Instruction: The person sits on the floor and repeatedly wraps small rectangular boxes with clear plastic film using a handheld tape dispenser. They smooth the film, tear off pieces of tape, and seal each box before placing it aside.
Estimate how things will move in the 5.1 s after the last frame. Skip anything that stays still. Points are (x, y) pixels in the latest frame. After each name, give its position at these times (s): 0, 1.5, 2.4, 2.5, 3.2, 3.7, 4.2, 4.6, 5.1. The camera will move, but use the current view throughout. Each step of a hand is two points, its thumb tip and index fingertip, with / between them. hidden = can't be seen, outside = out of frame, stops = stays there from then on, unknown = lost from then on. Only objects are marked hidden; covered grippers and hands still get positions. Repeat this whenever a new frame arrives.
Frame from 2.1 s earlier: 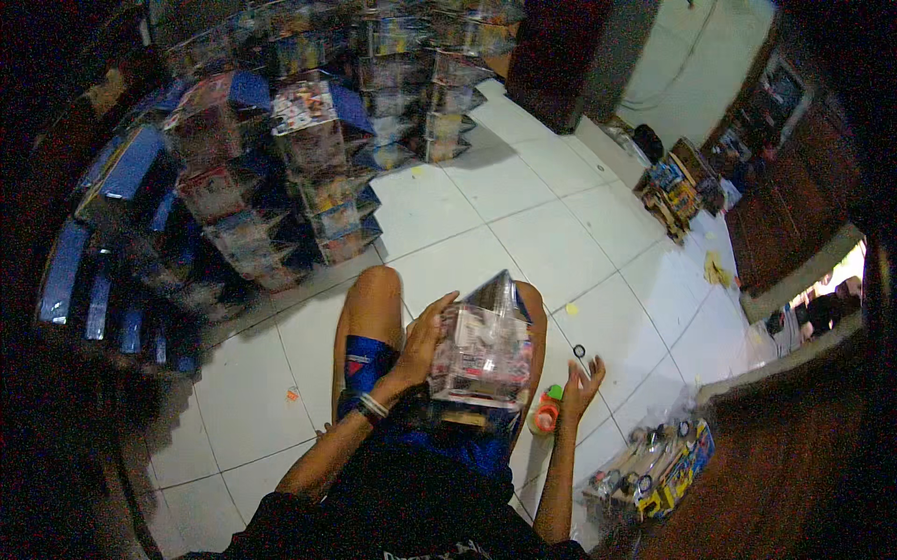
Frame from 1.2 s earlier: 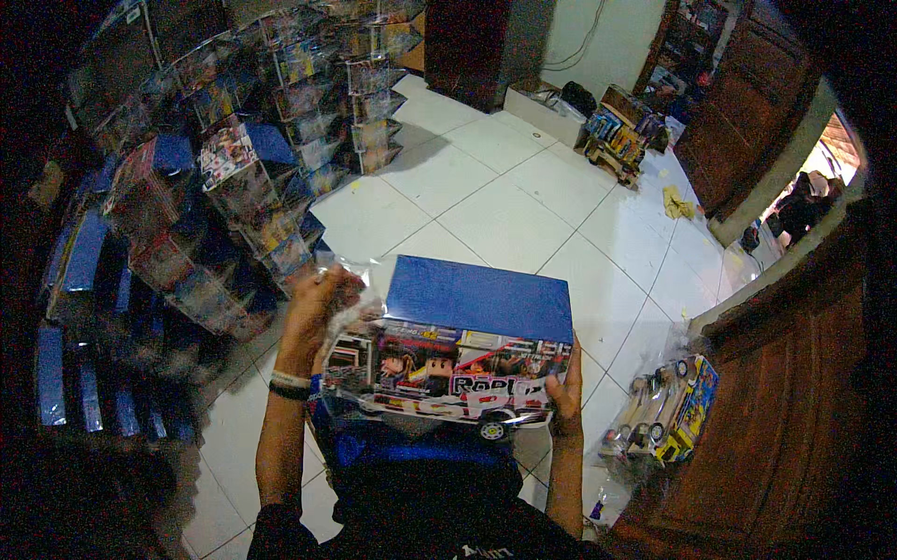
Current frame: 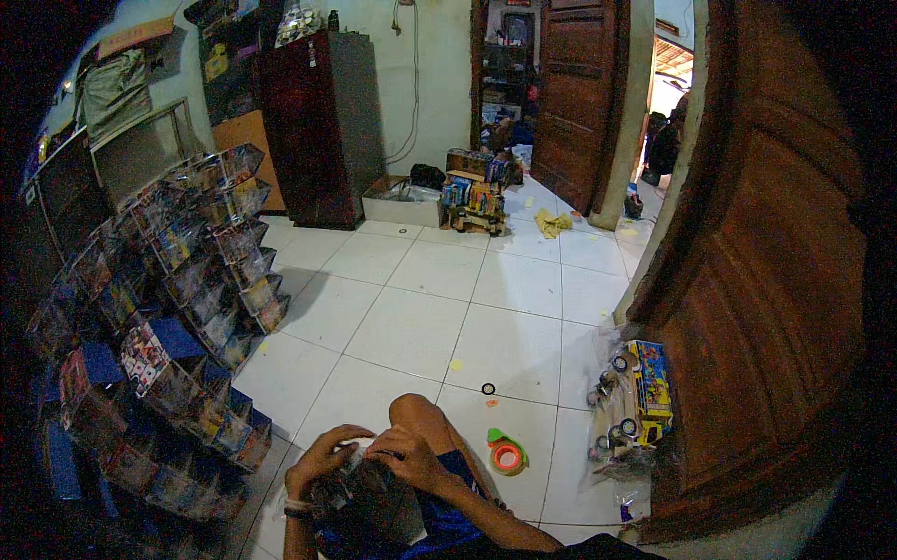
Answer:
white toy truck with blue roof in clear plastic: (367, 493) (356, 486) (354, 479) (355, 479) (352, 474) (353, 477) (352, 476) (342, 473) (352, 466)
left hand: (357, 450)/(368, 435) (347, 468)/(330, 443) (351, 465)/(348, 460) (351, 468)/(349, 462) (354, 465)/(349, 455) (354, 465)/(344, 456) (349, 468)/(341, 454) (355, 484)/(351, 458) (362, 478)/(357, 454)
right hand: (371, 457)/(369, 451) (359, 459)/(358, 453) (362, 453)/(367, 451) (361, 453)/(366, 450) (366, 460)/(367, 456) (365, 462)/(361, 453) (365, 463)/(363, 460) (356, 465)/(361, 457) (515, 461)/(530, 450)

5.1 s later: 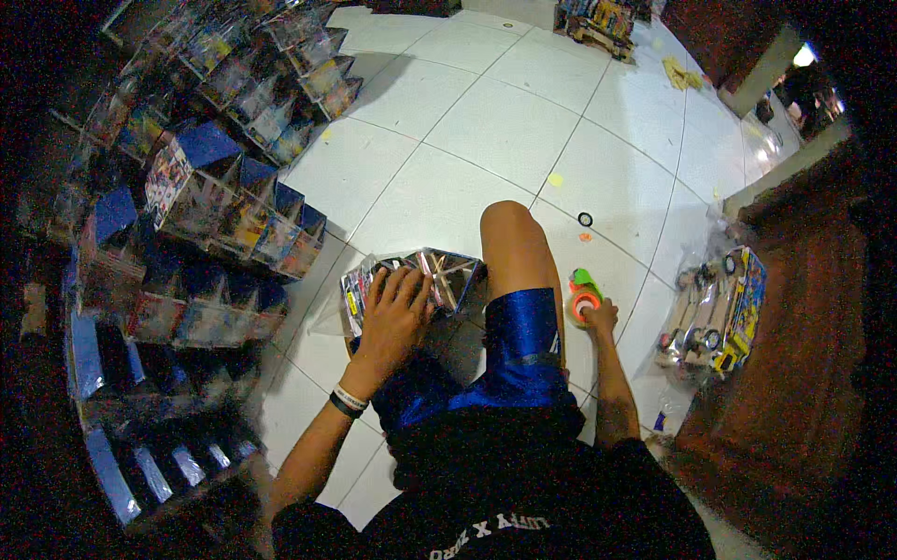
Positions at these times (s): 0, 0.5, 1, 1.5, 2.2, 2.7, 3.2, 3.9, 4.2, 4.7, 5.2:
white toy truck with blue roof in clear plastic: (418, 287) (416, 287) (408, 288) (411, 298) (418, 293) (405, 292) (409, 295) (410, 292) (412, 291) (365, 361) (447, 289)
green and orange tape dispenser: (583, 300) (550, 175) (412, 221) (433, 247) (479, 357) (487, 348) (601, 329) (594, 343) (601, 343) stops
left hand: (427, 304)/(427, 274) (425, 315)/(428, 276) (429, 318)/(432, 276) (430, 320)/(434, 275) (427, 318)/(458, 295) (428, 334)/(459, 307) (462, 280)/(430, 264) (472, 366)/(485, 333) (405, 315)/(391, 232) (375, 419)/(217, 129) (338, 305)/(310, 273)
right hand: (584, 310)/(602, 304) (559, 171)/(565, 160) (390, 210)/(397, 204) (431, 223)/(436, 210) (496, 381)/(482, 337) (497, 360)/(481, 336) (601, 320)/(609, 314) (611, 317)/(631, 300) (555, 252)/(567, 225) (549, 252)/(541, 218) (533, 271)/(513, 255)

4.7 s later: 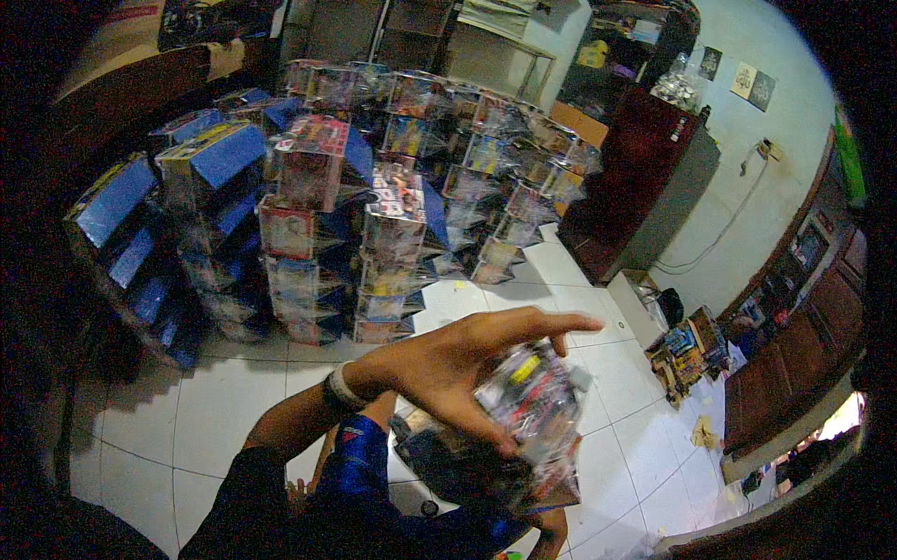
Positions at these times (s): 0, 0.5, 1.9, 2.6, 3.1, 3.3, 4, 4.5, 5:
white toy truck with blue roof in clear plastic: (507, 431) (469, 449) (423, 176) (421, 171) (425, 171) (419, 169) stops
yellow and blue toy truck in clear plastic: outside outside outside outside outside outside outside outside (620, 552)
left hand: (507, 453)/(586, 324) (413, 392)/(409, 357) (413, 168)/(407, 163) (385, 173)/(378, 137) (379, 171)/(378, 144) (377, 170)/(376, 151) (340, 363)/(337, 351) (279, 421)/(281, 419) (239, 457)/(237, 460)
right hand: (540, 479)/(548, 459) (516, 484)/(508, 467) (508, 534)/(509, 528) (499, 554)/(497, 551) (486, 556)/(481, 552) (482, 553)/(478, 549) outside (631, 531)/(654, 520) (631, 483)/(651, 473)

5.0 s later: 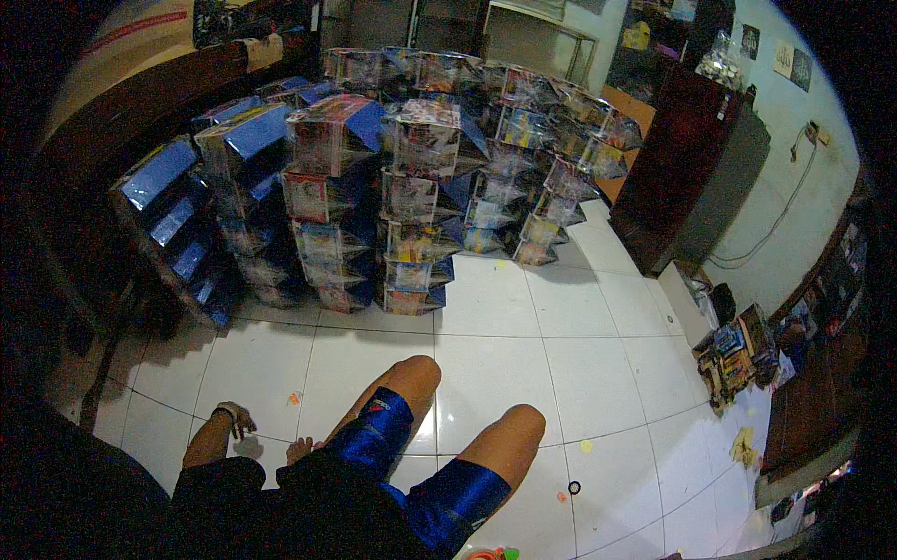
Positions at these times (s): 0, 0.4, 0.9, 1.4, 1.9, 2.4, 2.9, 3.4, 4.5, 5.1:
yellow and blue toy truck in clear plastic: outside (627, 531) (632, 435) (482, 353) (469, 342) (446, 432) (436, 435) (487, 363) (498, 385) (424, 402)
left hand: (256, 417)/(255, 420) (339, 371)/(338, 369) (475, 428)/(485, 370) (368, 322)/(370, 320) (359, 280)/(358, 276) (361, 493)/(379, 485) (373, 494)/(397, 480) (351, 385)/(352, 381) (358, 378)/(370, 371) (413, 337)/(415, 308)
right hand: (653, 496)/(677, 488) (664, 506)/(681, 502) (816, 365)/(817, 357) (691, 296)/(694, 277) (669, 308)/(679, 294) (572, 338)/(557, 329) (422, 406)/(437, 395) (655, 304)/(643, 314) (630, 315)/(616, 328) (355, 486)/(364, 476)

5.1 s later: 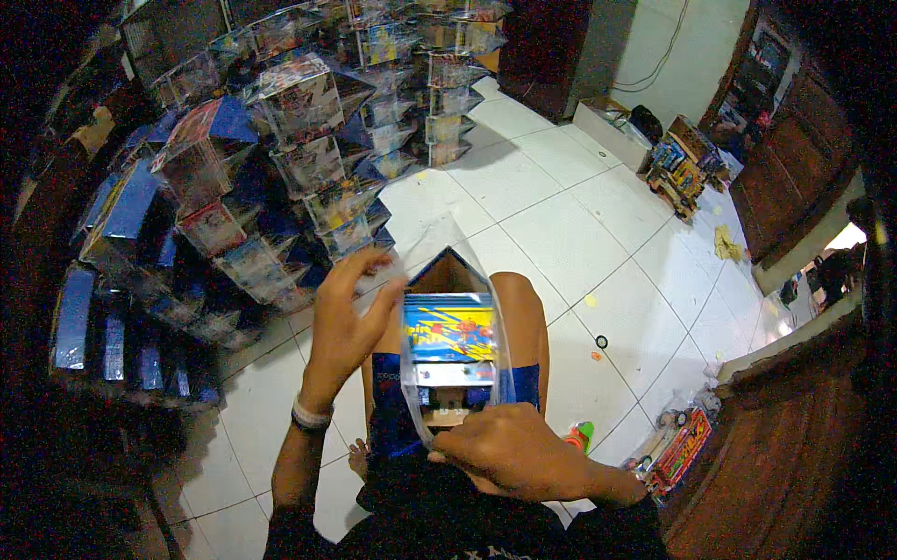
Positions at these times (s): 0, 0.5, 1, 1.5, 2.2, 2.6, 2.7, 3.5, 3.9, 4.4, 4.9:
green and orange tape dispenser: (579, 437) (579, 437) (579, 437) (579, 437) (579, 437) (585, 415) (604, 363) (588, 360) (636, 364) (632, 328) (606, 350)
yellow and blue toy truck in clear plastic: (450, 343) (446, 346) (436, 350) (451, 352) (451, 353) (474, 359) (479, 360) (475, 365) (470, 364) (457, 369) (457, 357)
left hand: (399, 290)/(382, 261) (429, 257)/(425, 247) (381, 212)/(398, 204) (453, 310)/(456, 298) (460, 315)/(464, 301) (489, 311)/(487, 307) (495, 314)/(495, 310) (504, 325)/(495, 310) (460, 277)/(509, 251) (456, 319)/(460, 323) (447, 327)/(447, 333)
right hand: (445, 459)/(445, 445) (458, 468)/(452, 447) (582, 369)/(569, 351) (473, 361)/(451, 328) (599, 417)/(611, 417) (583, 413)/(592, 416) (599, 374)/(606, 367) (590, 370)/(578, 354) (629, 329)/(603, 316) (605, 321)/(590, 305) (619, 367)/(601, 349)

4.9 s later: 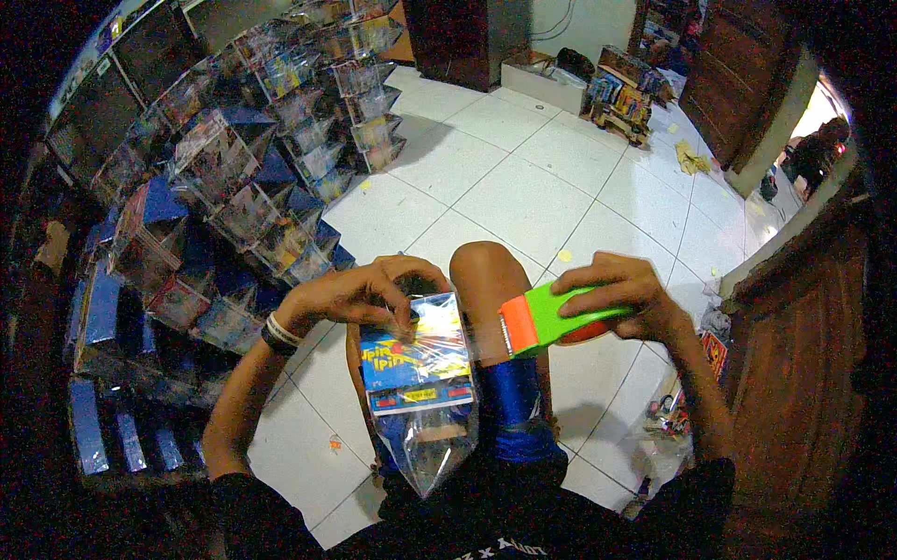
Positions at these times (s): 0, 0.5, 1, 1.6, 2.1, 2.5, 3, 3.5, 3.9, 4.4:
green and orange tape dispenser: (558, 316) (560, 329) (587, 365) (585, 388) stops
yellow and blue toy truck in clear plastic: (418, 361) (411, 366) (433, 338) (445, 329) (477, 311) (498, 304) (439, 303) (437, 318) (442, 312) (450, 309)
left hand: (399, 334)/(402, 340) (470, 358)/(468, 347) (447, 312)/(439, 289) (487, 433)/(489, 402) (490, 412)/(466, 384) (455, 408)/(445, 391) (344, 319)/(338, 328) (352, 352)/(343, 360) (400, 338)/(393, 310) (419, 322)/(425, 311)
right hand: (593, 323)/(562, 312) (541, 365)/(521, 363) (587, 367)/(593, 356) (528, 369)/(529, 333) (463, 375)/(458, 366) (583, 209)/(546, 241) (527, 202)/(530, 228) (467, 261)/(475, 236) (433, 315)/(429, 311) (580, 337)/(598, 323)

